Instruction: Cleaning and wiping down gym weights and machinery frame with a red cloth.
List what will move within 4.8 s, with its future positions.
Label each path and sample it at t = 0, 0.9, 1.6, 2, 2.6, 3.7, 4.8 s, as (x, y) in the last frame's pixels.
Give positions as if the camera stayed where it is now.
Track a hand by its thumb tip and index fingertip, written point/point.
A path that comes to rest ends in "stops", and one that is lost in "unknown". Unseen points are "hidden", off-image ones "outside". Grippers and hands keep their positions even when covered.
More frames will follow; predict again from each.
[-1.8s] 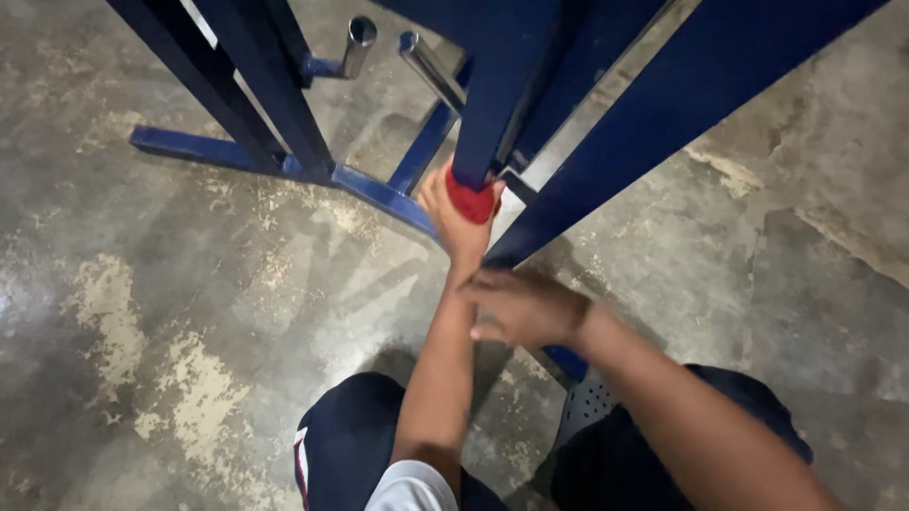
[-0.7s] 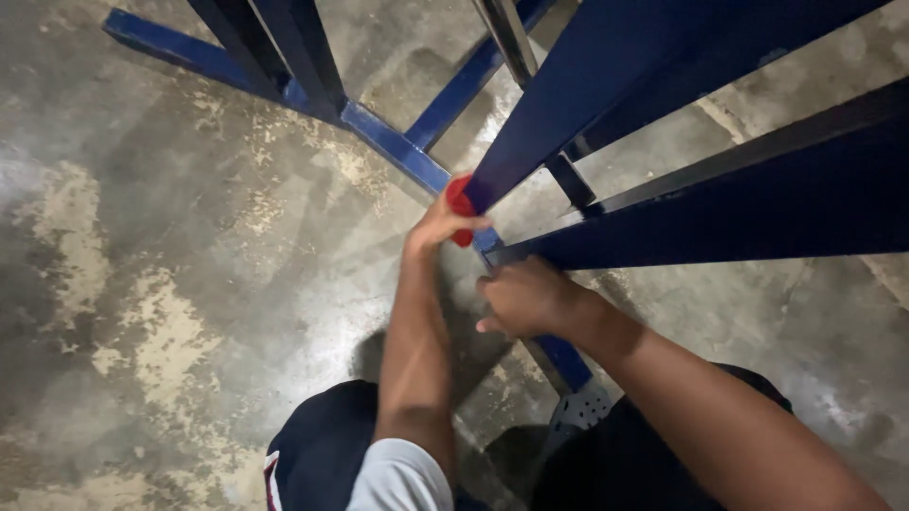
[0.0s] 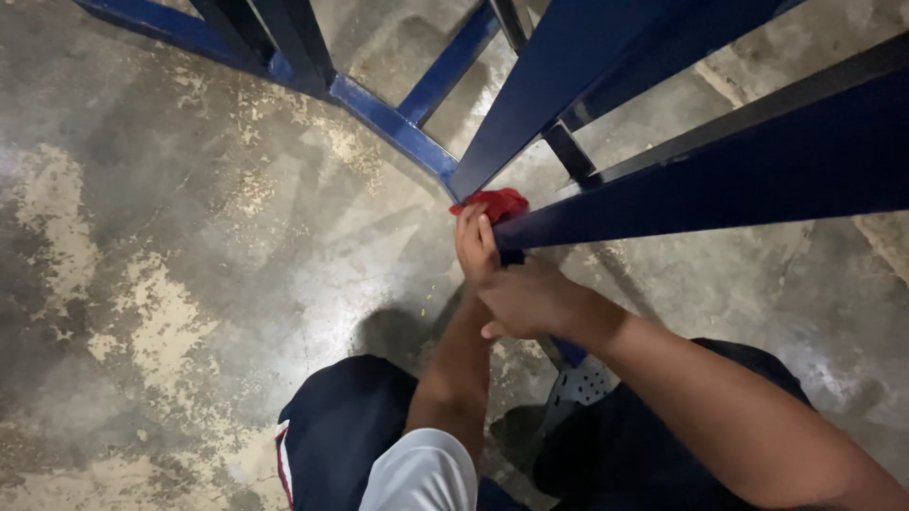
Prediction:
red cloth: (493, 204) (487, 208) (445, 159) (452, 158) (461, 130) outside outside
left hand: (482, 216)/(484, 206) (481, 224)/(481, 222) (420, 143)/(416, 135) (443, 159)/(452, 156) (457, 103)/(477, 97) unknown
right hand: (489, 339)/(503, 301) (463, 342)/(454, 302) (456, 331)/(432, 281) (443, 292)/(419, 244) (418, 257)/(404, 230) (391, 184)/(333, 73) outside

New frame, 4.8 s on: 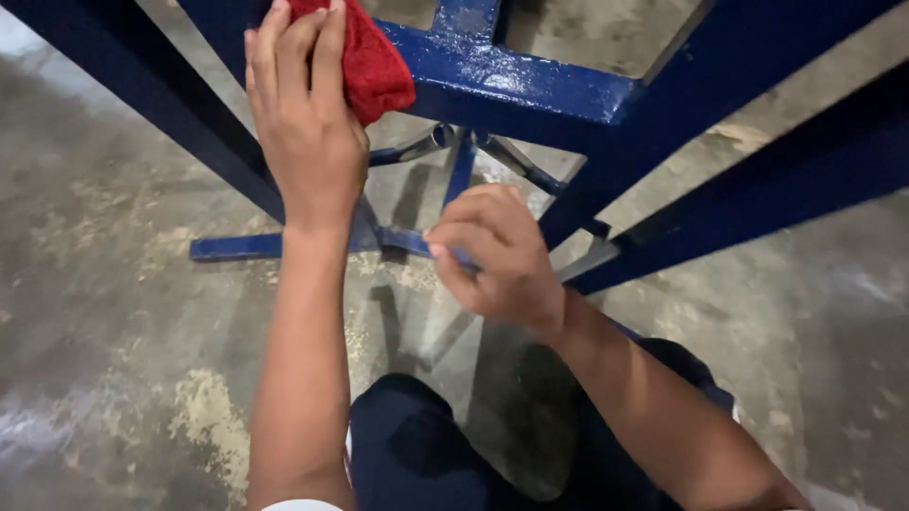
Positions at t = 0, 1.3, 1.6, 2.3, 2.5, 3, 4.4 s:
red cloth: (361, 60) outside outside hidden hidden (687, 60) (542, 224)
left hand: (337, 85)/(337, 15) outside unknown
right hand: (440, 241)/(439, 238) (740, 108)/(874, 16) unknown

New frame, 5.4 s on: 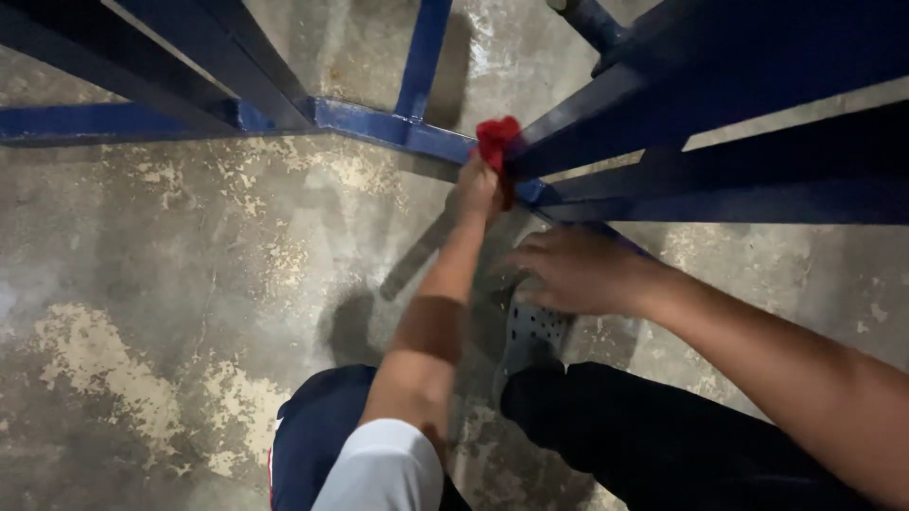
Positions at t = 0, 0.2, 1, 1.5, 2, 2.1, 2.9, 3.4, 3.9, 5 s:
red cloth: (497, 149) (487, 147) (382, 137) (448, 148) (393, 138) (407, 159) outside hidden outside hidden
left hand: (490, 158)/(488, 154) (486, 145)/(491, 129) (411, 147)/(414, 116) (431, 171)/(440, 127) (386, 173)/(387, 135) (395, 166)/(395, 137) outside unknown
right hand: (521, 304)/(508, 260) (517, 322)/(499, 280) (506, 311)/(487, 280) (500, 310)/(485, 279) (490, 335)/(479, 301) (481, 338)/(470, 304) (149, 290)/(41, 142) outside (632, 139)/outside unknown

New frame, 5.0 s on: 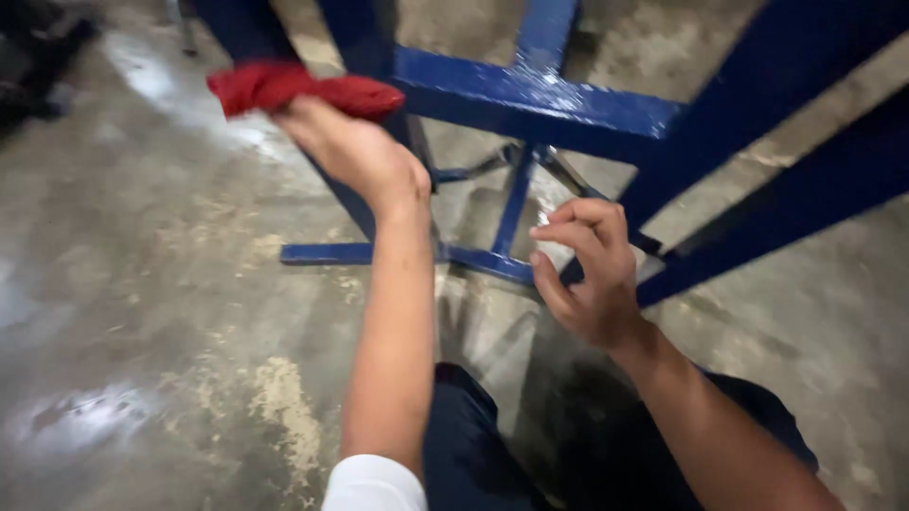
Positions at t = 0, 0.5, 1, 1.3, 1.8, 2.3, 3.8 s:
red cloth: (301, 91) outside outside hidden outside hidden hidden
right hand: (538, 251)/(540, 231) (461, 211)/(459, 182) outside unknown

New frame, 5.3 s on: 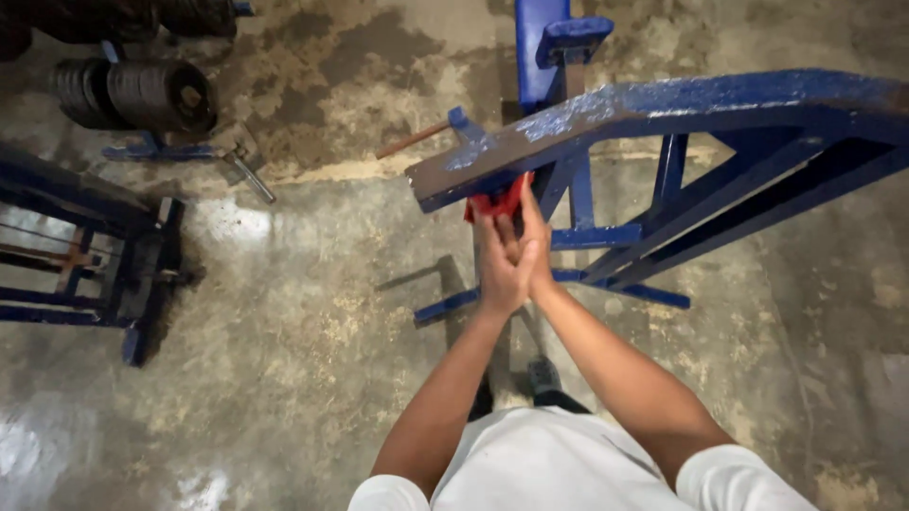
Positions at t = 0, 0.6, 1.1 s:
red cloth: (496, 203) (584, 178) (559, 188)
left hand: (535, 245)/(482, 208) (607, 223)/(559, 184) (582, 218)/(538, 183)
right hand: (501, 214)/(524, 178) (593, 191)/(605, 174) (581, 187)/(573, 172)

